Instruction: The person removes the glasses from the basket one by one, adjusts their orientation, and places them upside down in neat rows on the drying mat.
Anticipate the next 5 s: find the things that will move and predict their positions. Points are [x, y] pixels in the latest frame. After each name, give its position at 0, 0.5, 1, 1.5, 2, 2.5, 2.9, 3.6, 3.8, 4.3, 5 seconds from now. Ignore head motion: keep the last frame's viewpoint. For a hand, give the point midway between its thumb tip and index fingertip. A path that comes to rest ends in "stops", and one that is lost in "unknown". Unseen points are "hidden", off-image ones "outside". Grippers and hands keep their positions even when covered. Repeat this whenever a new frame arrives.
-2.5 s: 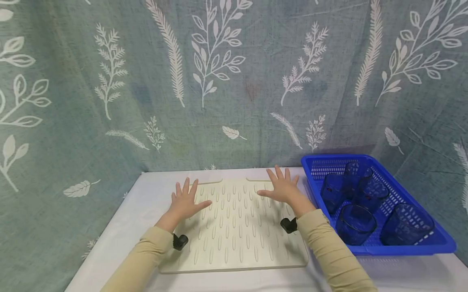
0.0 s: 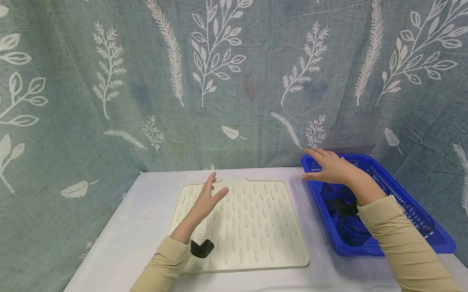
tall smoky blue glass with thick base: [415, 219] [415, 219] [415, 219] [415, 219] [415, 219] [415, 219] [415, 219] [415, 219] [415, 219] [415, 219] [401, 221]
left hand: [212, 179] [216, 180] [220, 181] [225, 180] [232, 181] [238, 182] [244, 184] [250, 187] [251, 188] [258, 191] [262, 194]
right hand: [294, 163] [307, 165] [324, 168] [340, 171] [354, 174] [364, 177] [371, 184] [381, 196] [383, 199] [390, 208] [392, 214]

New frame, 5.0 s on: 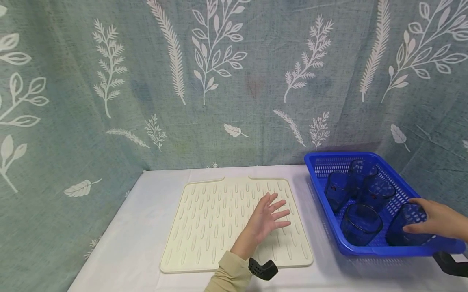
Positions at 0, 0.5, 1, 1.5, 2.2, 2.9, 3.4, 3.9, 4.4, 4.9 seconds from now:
tall smoky blue glass with thick base: [408, 224] [408, 215] [405, 191] [383, 181] [347, 177] [326, 184] [312, 190] [303, 194] [295, 195] [289, 194]
left hand: [264, 193] [266, 194] [268, 195] [268, 195] [266, 194] [262, 194] [259, 194] [256, 192] stops
right hand: [398, 213] [399, 200] [396, 176] [375, 165] [346, 159] [329, 167] [317, 173] [312, 178] [304, 182] [298, 181]

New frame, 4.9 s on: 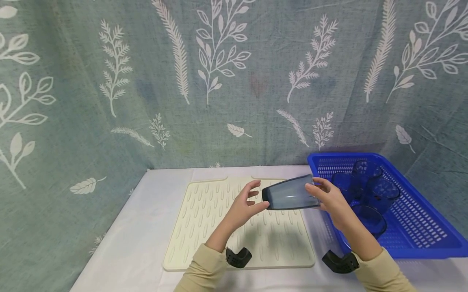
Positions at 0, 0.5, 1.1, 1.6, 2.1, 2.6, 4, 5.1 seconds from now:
tall smoky blue glass with thick base: [291, 193] [287, 191] [278, 189] [273, 186] [269, 186] [262, 185] [242, 187] [215, 183]
left hand: [255, 191] [253, 190] [251, 189] [247, 187] [243, 183] [237, 180] [226, 174] [202, 171]
right hand: [300, 181] [298, 181] [288, 179] [280, 179] [276, 176] [271, 177] [258, 191] [263, 195]

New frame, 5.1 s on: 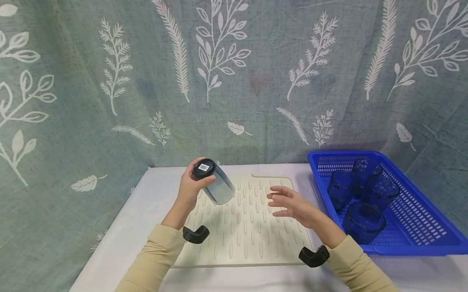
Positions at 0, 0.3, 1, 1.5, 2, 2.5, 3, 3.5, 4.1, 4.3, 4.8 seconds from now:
tall smoky blue glass with thick base: [214, 181] [210, 180] [205, 179] [203, 180] [201, 181] stops
left hand: [202, 168] [199, 167] [197, 165] [196, 165] [192, 166] stops
right hand: [262, 193] [264, 194] [278, 188] [296, 181] [311, 179] [329, 172] [339, 169] [352, 167] [362, 168] [365, 168] [372, 166]

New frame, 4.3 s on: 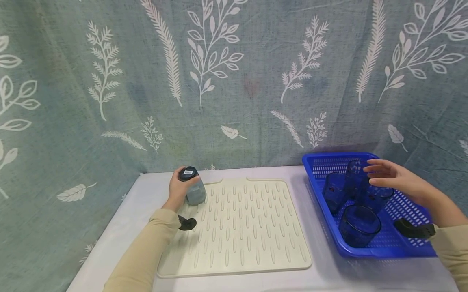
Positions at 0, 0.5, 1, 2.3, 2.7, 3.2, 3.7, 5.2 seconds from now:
right hand: [359, 170] [366, 168] [373, 169] [373, 178] [371, 181] [369, 184] [365, 188] [375, 181]

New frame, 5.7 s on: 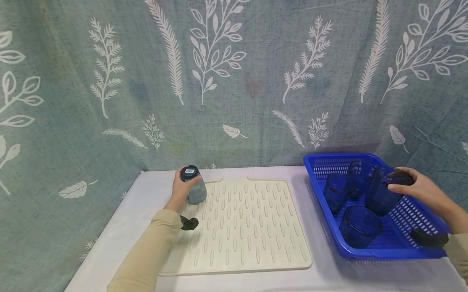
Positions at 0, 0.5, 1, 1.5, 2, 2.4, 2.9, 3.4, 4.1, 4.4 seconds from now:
wide dark blue glass tumbler: [386, 191] [389, 187] [391, 182] [389, 175] [381, 171] [374, 168] [357, 171] [342, 177] [320, 183] [312, 185]
left hand: [184, 170] [184, 170] [183, 168] [180, 164] [183, 157] [187, 156] [196, 160] [201, 167] [213, 173] [216, 175]
right hand: [383, 175] [389, 170] [388, 164] [389, 156] unknown

